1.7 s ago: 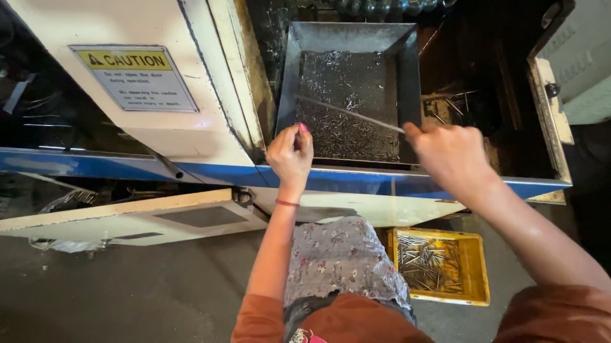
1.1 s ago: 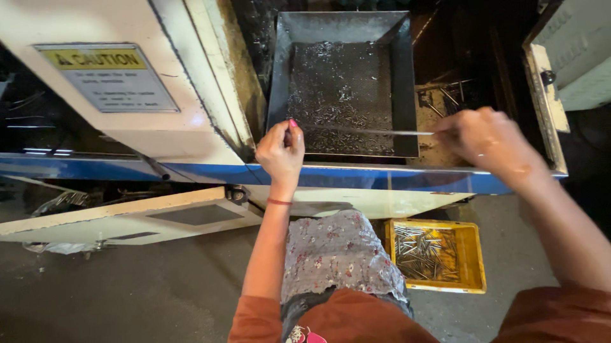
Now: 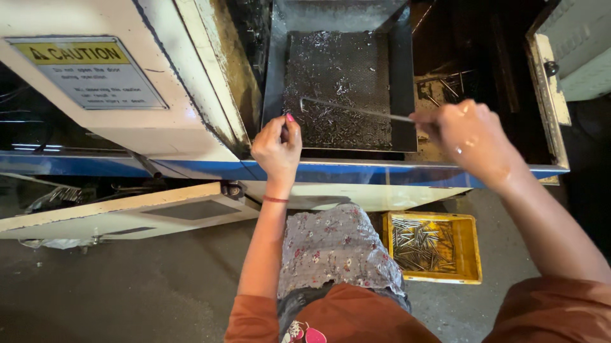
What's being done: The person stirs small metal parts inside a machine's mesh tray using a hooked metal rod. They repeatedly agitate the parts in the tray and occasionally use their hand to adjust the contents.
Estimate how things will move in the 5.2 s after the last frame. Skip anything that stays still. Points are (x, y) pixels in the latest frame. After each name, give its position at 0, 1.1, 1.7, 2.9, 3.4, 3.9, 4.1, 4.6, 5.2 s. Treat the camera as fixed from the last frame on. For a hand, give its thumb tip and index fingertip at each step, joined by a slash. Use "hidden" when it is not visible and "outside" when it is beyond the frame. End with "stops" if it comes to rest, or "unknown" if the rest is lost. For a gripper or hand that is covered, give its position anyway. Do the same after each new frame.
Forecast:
hooked metal rod: (368, 111) (341, 93) (336, 96) (360, 118) (347, 118) (362, 120) (358, 128) (377, 99) (348, 111)
left hand: (290, 116)/(288, 123) (265, 122)/(266, 121) (271, 122)/(272, 123) (277, 121)/(278, 127) (278, 120)/(278, 127) stops
right hand: (419, 122)/(413, 116) (387, 116)/(379, 106) (374, 115)/(361, 104) (414, 139)/(407, 130) (392, 142)/(384, 131) (418, 146)/(408, 135) (412, 142)/(405, 134) (424, 126)/(421, 117) (407, 117)/(399, 111)

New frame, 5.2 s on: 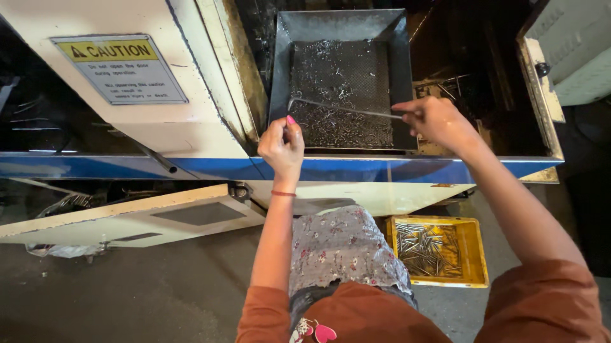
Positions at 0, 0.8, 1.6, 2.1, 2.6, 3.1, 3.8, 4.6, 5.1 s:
hooked metal rod: (353, 111) (386, 96) (365, 102) (369, 110) (402, 111) (368, 90) (408, 93) (399, 123) (382, 92)
right hand: (410, 116)/(402, 110) (446, 102)/(437, 97) (415, 113)/(411, 108) (426, 118)/(419, 110) (459, 114)/(453, 104) (421, 105)/(414, 99) (453, 111)/(450, 104) (436, 148)/(436, 141) (414, 93)/(409, 95)

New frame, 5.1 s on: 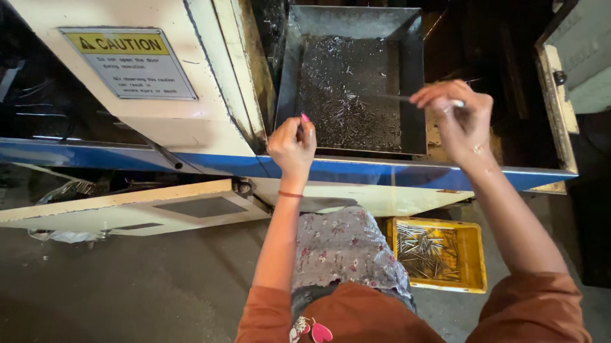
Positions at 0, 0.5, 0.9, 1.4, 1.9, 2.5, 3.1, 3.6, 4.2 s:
hooked metal rod: (396, 97) (380, 100) (480, 109) (389, 126) (440, 120) (463, 137) (456, 138) (454, 133) (466, 151)
pile of small metal parts: (349, 119) (351, 119) (351, 117) (357, 119) (360, 117) (368, 122) stops
right hand: (431, 100)/(424, 101) (457, 70)/(439, 99) (599, 62)/(561, 95) (492, 73)/(467, 107) (608, 93)/(556, 119) outside/(580, 151) (607, 148)/(569, 159) (572, 142)/(536, 155) outside/(566, 182)

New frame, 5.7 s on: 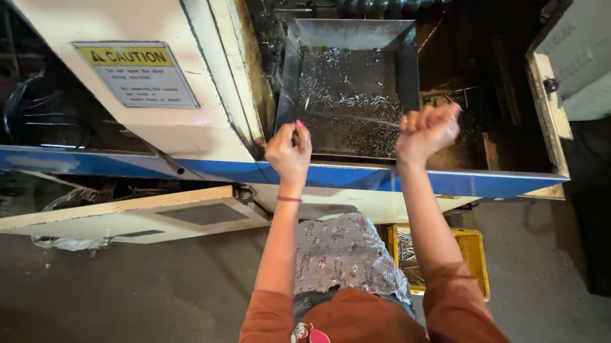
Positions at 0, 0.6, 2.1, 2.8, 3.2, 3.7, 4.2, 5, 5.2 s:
hooked metal rod: (368, 120) (397, 128) (442, 145) (412, 143) (421, 146) (425, 144) (390, 131) (444, 121) (445, 95)
pile of small metal parts: (367, 126) (369, 126) (375, 129) (376, 128) (376, 127) (378, 129) (377, 128) (379, 133) (379, 133)
right hand: (458, 107)/(436, 124) (479, 141)/(459, 151) (553, 163)/(514, 177) (517, 184)/(482, 190) (498, 182)/(472, 192) (503, 177)/(474, 187) (479, 151)/(455, 161) (528, 135)/(493, 147) (511, 78)/(480, 94)

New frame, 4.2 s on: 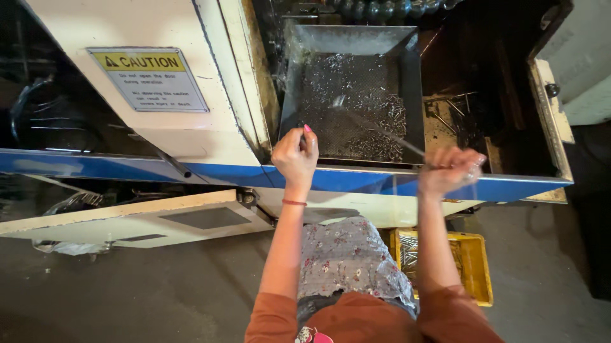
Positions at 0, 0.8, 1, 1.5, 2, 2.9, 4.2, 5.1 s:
hooked metal rod: (393, 138) (447, 129) (449, 104) (452, 77) (434, 114) (409, 106) (445, 94) (434, 92)
left hand: (307, 126)/(306, 139) (308, 126)/(306, 138) (307, 126)/(305, 138) (309, 127)/(307, 140) (308, 126)/(306, 140) (433, 105)/(431, 103) (454, 93)/(462, 82) (450, 75)/(456, 70)
right hand: (482, 159)/(458, 169) (530, 144)/(495, 155) (513, 88)/(482, 104) (477, 58)/(485, 52) (432, 122)/(444, 113) (492, 125)/(484, 117) (499, 131)/(485, 138) (494, 127)/(481, 136)

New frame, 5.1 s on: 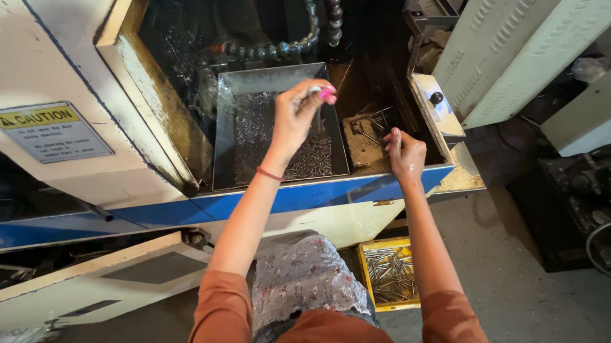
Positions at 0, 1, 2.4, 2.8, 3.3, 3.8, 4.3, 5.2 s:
hooked metal rod: (319, 107) (254, 125) (270, 152) (280, 146) (256, 131) (244, 97) stops
left hand: (325, 91)/(332, 86) (227, 116)/(214, 119) (204, 164)/(204, 174) (235, 171)/(230, 177) (240, 164)/(235, 172) (231, 165)/(228, 168) stops
right hand: (393, 128)/(388, 138) (392, 131)/(391, 140) (390, 132)/(390, 142) (389, 134)/(392, 143) (335, 162)/(334, 155) (312, 141)/(317, 125) (313, 161)/(316, 160) (338, 178)/(337, 171)

